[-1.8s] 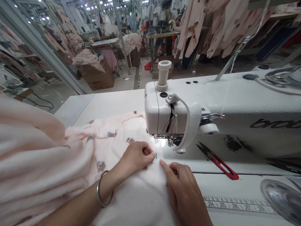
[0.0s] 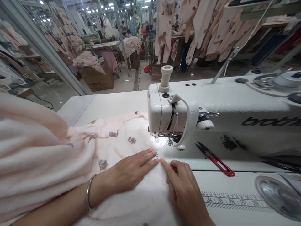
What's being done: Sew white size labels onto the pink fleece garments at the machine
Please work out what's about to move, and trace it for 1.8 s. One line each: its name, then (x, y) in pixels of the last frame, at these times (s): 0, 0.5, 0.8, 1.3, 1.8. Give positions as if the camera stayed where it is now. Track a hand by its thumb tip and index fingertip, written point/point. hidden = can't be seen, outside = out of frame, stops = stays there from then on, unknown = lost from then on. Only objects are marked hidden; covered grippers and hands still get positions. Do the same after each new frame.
pink fleece garment: (107, 157) (107, 156) (108, 150) (107, 147) (107, 146)
white size label: (157, 155) (157, 155) (156, 151) (153, 144) (153, 143)
left hand: (145, 170)/(159, 161) (145, 171)/(158, 161) (146, 165)/(157, 156) (146, 158)/(156, 149) (146, 156)/(155, 147)
right hand: (174, 174)/(164, 158) (179, 170)/(166, 156) unknown

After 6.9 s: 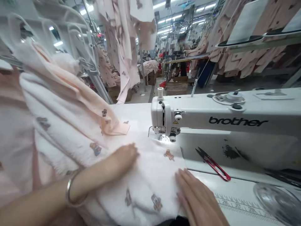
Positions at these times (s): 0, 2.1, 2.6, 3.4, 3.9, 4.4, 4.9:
pink fleece garment: (108, 151) (105, 144) (105, 144) (105, 144) (116, 140) (121, 143) (120, 144)
white size label: hidden hidden (150, 172) (154, 147) (157, 142) (160, 153) (160, 153)
left hand: (146, 156)/(145, 148) (101, 74)/(103, 72) (138, 175)/(148, 176) (152, 147)/(150, 150) (154, 140)/(153, 142) (159, 152)/(156, 154) (159, 152)/(156, 154)

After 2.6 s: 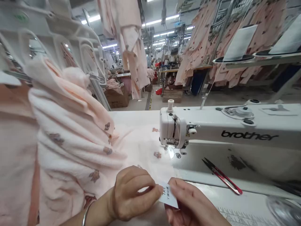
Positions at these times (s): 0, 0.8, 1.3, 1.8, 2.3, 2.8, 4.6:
pink fleece garment: (103, 157) (103, 157) (119, 153) (124, 156) (124, 157) (124, 157) (123, 149)
white size label: (167, 194) (163, 161) (164, 154) (168, 166) (167, 166) (167, 166) (162, 154)
left hand: (153, 198)/(167, 200) (161, 161)/(159, 164) (161, 152)/(160, 154) (166, 165)/(163, 167) (167, 165)/(163, 167) (166, 165)/(163, 168) (156, 170)/(164, 160)
right hand: (173, 179)/(169, 198) (182, 184)/(178, 181) (176, 198)/(170, 186) (179, 190)/(172, 171) (181, 190)/(172, 172) (181, 191)/(172, 172) (183, 166)/(170, 154)

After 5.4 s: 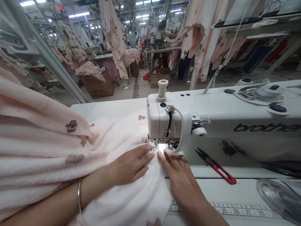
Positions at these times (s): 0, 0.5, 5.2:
left hand: (146, 168)/(155, 155) (147, 158)/(155, 149) unknown

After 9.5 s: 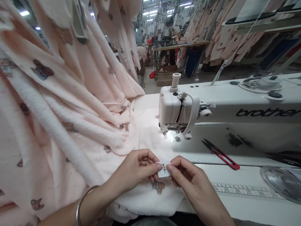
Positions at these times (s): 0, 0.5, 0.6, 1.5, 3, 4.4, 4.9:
pink fleece garment: (106, 138) (113, 137) (113, 136) (117, 139) (116, 141) (117, 138) (117, 138)
white size label: (164, 169) (160, 139) (159, 139) (166, 147) (167, 148) (164, 141) (163, 140)
left hand: (165, 167)/(159, 168) (159, 139)/(159, 140) (159, 138)/(158, 140) (167, 145)/(164, 148) (161, 166)/(169, 153) (158, 159)/(166, 146) (158, 157)/(166, 144)
right hand: (167, 163)/(171, 175) (174, 176)/(170, 165) (173, 173)/(170, 166) (173, 164)/(172, 152) (170, 163)/(172, 153) unknown

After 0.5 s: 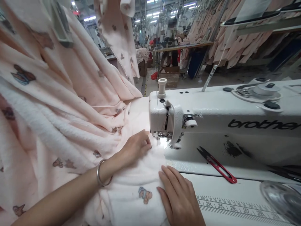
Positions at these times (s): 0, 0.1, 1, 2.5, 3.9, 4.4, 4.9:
white size label: (151, 145) (151, 145) (158, 153) (158, 155) (156, 147) stops
left hand: (151, 145)/(150, 146) (150, 144)/(150, 146) (158, 152)/(155, 154) (150, 174)/(160, 160) (148, 166)/(157, 153) (148, 164)/(157, 150) (148, 162)/(158, 149)
right hand: (162, 186)/(159, 174) (162, 183)/(159, 174) (163, 173)/(163, 160) (160, 172)/(162, 160) unknown

